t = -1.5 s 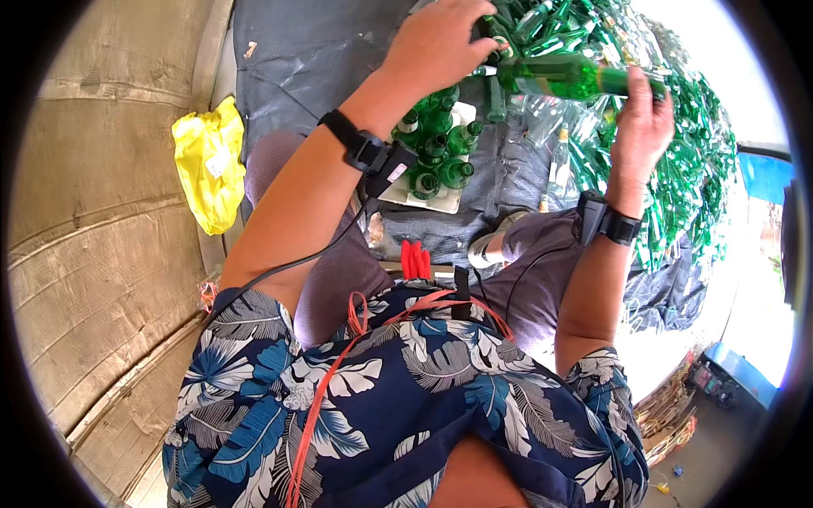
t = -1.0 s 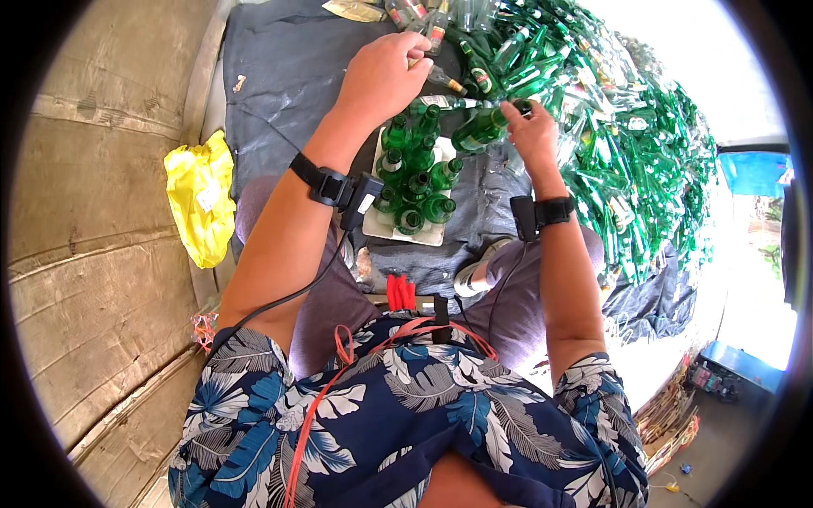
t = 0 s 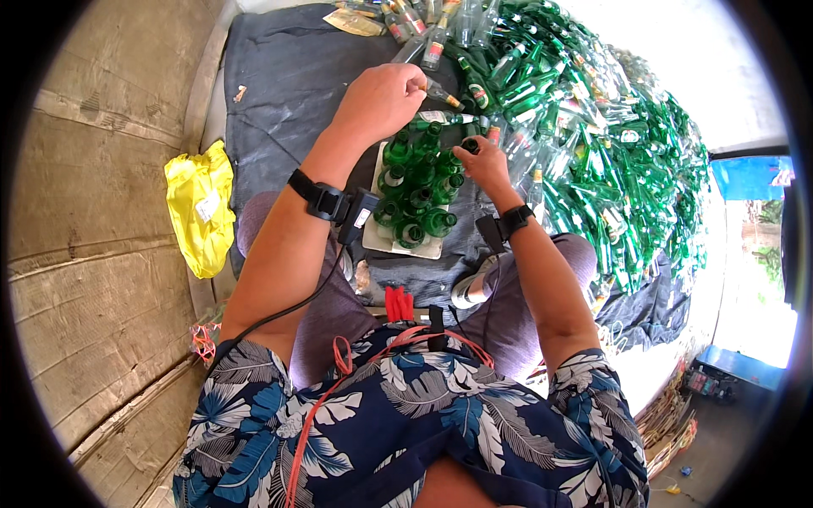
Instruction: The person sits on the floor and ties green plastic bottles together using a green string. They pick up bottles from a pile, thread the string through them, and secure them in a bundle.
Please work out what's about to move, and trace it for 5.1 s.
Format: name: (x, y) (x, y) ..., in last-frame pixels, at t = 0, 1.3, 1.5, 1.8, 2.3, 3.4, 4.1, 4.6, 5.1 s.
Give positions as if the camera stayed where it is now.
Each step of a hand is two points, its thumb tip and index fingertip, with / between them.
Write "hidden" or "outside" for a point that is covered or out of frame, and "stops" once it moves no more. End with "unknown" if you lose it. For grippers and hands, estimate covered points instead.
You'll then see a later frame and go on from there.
green glass bottle: (451, 163) (465, 172) stops
light green string: hidden hidden hidden hidden hidden (462, 359) (586, 312) (633, 277) (611, 183)
left hand: (421, 95)/(418, 84) (411, 123)/(410, 113) (405, 112)/(404, 103) (400, 110)/(402, 101) (367, 95)/(369, 86) (319, 76)/(320, 70) (336, 75)/(337, 69) (356, 79)/(358, 71) (400, 72)/(403, 61)
right hand: (456, 149)/(466, 148) (473, 166)/(482, 153) (478, 154)/(483, 149) (602, 181)/(602, 175) (595, 324)/(591, 326) (465, 358)/(465, 352) (633, 289)/(635, 281) (701, 209)/(701, 198) (657, 153)/(662, 142)

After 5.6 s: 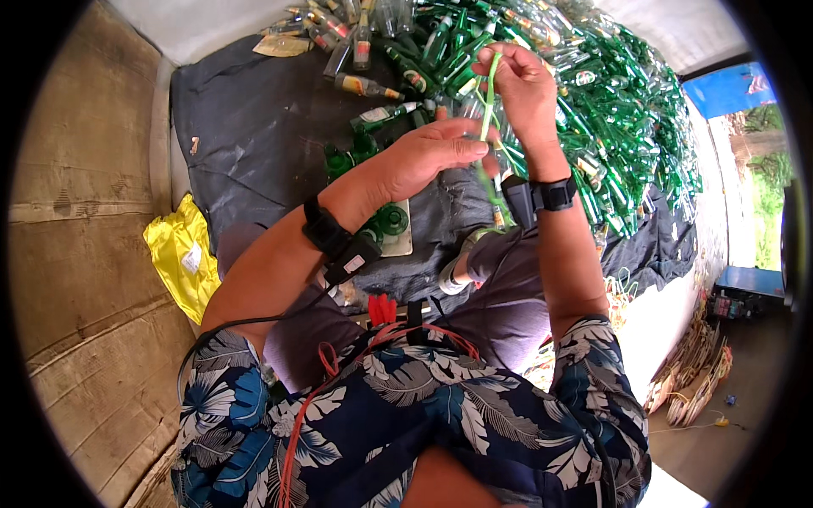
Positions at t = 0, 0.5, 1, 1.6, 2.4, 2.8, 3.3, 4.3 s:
light green string: (486, 121) (460, 51) (394, 88) (387, 84) (374, 81) (381, 70) (353, 113) (381, 195)
left hand: (478, 148)/(494, 139) (354, 62)/(371, 71) (284, 59)/(281, 60) (347, 87)/(347, 79) (313, 74)/(310, 74) (308, 75)/(306, 71) (377, 89)/(406, 97) (336, 230)/(343, 229)
right hand: (491, 56)/(484, 52) (569, 76)/(564, 81) (489, 110)/(497, 113) (398, 107)/(398, 70) (417, 89)/(422, 100) (431, 87)/(425, 100) (368, 173)/(356, 186) (434, 180)/(435, 190)

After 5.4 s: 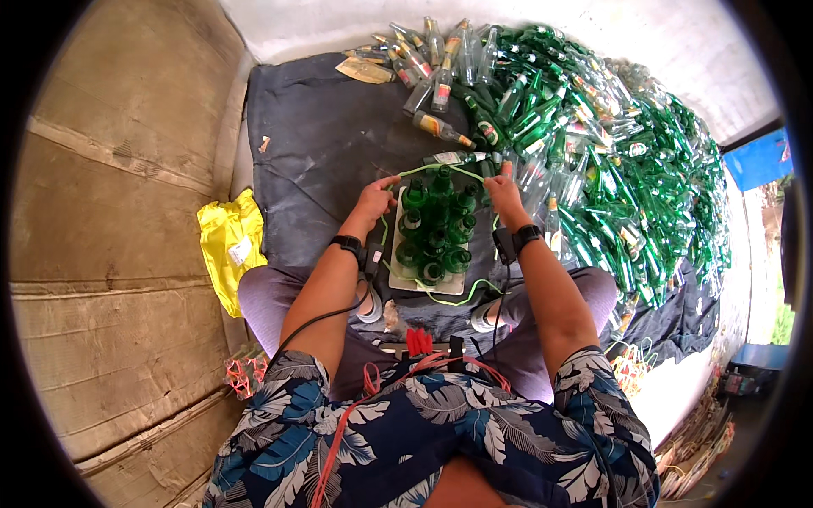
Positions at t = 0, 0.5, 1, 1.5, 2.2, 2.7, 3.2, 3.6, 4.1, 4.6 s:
light green string: (441, 165) (480, 265) (444, 303) (432, 299) (428, 299) (440, 297) (440, 299) (443, 301) (441, 305) (440, 310)
left hand: (390, 195)/(398, 180) (398, 211)/(408, 195) (382, 240)/(388, 226) (392, 262)/(394, 258) (393, 273)/(389, 266) (408, 273)/(409, 274) (421, 283)/(418, 279) (431, 286)/(435, 293) (435, 290)/(440, 297) (435, 293)/(436, 299)
right hand: (485, 178)/(486, 187) (479, 212)/(479, 220) (471, 238)/(470, 243) (456, 274)/(460, 276) (452, 283)/(448, 289) (456, 292)/(454, 300) (452, 282)/(455, 285) (443, 282)/(445, 282) (437, 297)/(437, 293) (437, 296)/(439, 294)

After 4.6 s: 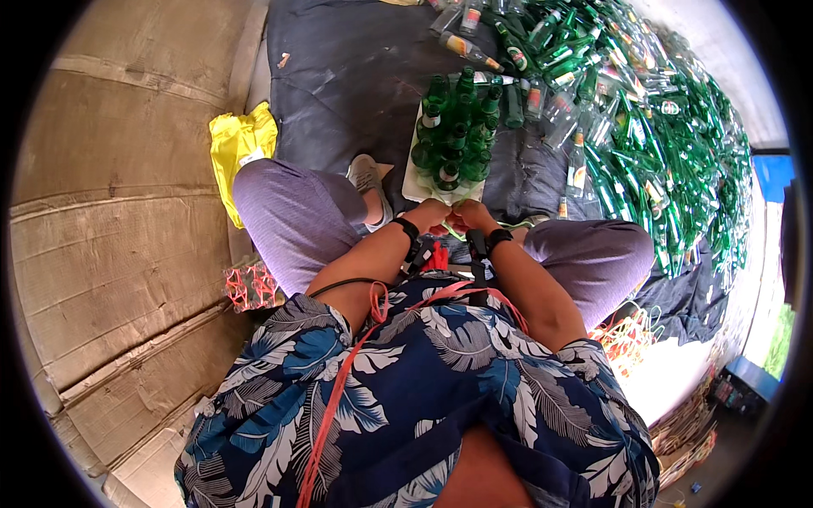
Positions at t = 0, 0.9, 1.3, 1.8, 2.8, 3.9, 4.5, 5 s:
light green string: (453, 230) (442, 228) (448, 213) (452, 213) (451, 223) (454, 216) (460, 218) (457, 210)
right hand: (451, 215)/(454, 213) (441, 212)/(440, 220) (456, 215)/(458, 215) (458, 211)/(464, 214) (447, 217)/(453, 218) (465, 205)/(464, 204) stops

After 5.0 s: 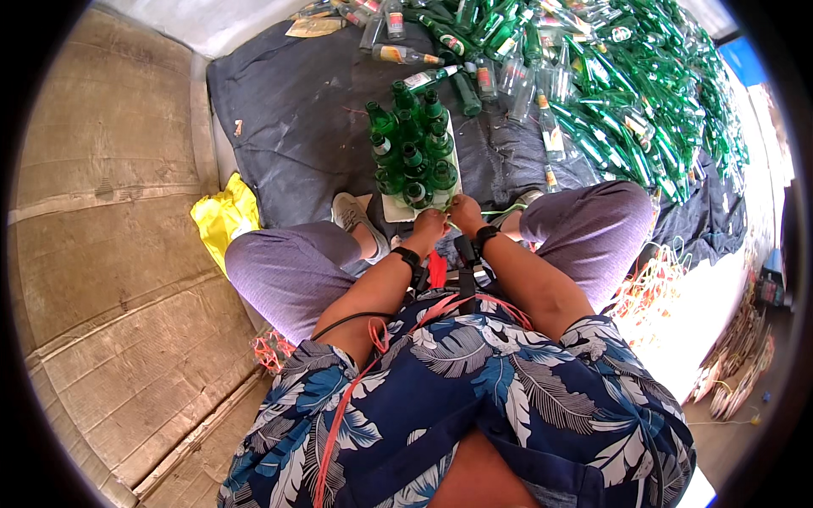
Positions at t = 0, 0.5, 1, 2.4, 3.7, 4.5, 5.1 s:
light green string: (447, 216) (449, 215) (448, 212) (446, 212) (435, 219) (426, 213) (417, 217)
left hand: (447, 213)/(448, 220) (445, 216)/(446, 220) (444, 219)/(446, 218) (437, 232)/(441, 228) (435, 238)/(432, 239) (423, 234)/(420, 236) (416, 246)/(412, 244)
right hand: (446, 208)/(450, 205) (446, 212)/(450, 221) (449, 228)/(452, 224) (452, 201)/(453, 207) (437, 247)/(440, 250) (428, 232)/(428, 231) (418, 243)/(415, 236)

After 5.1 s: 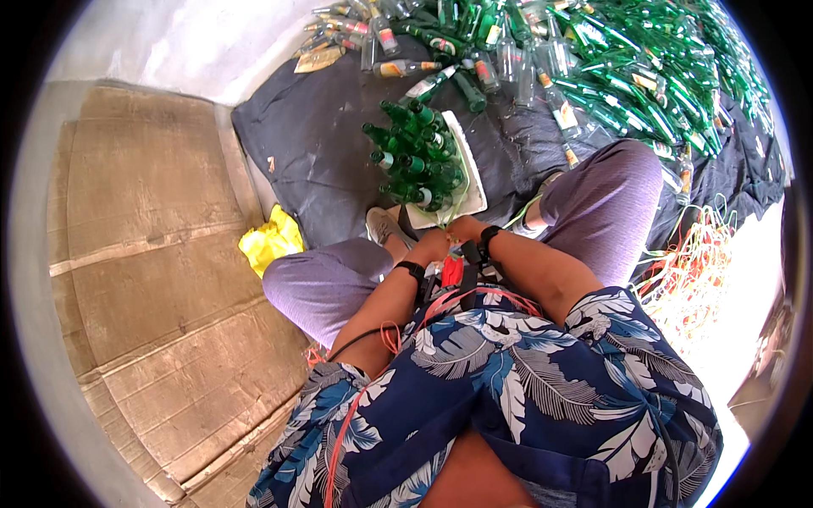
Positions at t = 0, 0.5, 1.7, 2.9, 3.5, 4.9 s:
light green string: (447, 218) (449, 220) (445, 213) (465, 215) (458, 212) (453, 207)
left hand: (448, 246)/(445, 245) (458, 246)/(455, 248) (461, 249)/(460, 246) (459, 234)/(458, 236) (456, 237)/(456, 235) (452, 240)/(452, 239)
right hand: (452, 243)/(449, 237) (453, 249)/(452, 241) (456, 224)/(458, 221) (462, 208)/(463, 210) (464, 230)/(458, 220) (456, 223)/(458, 220)

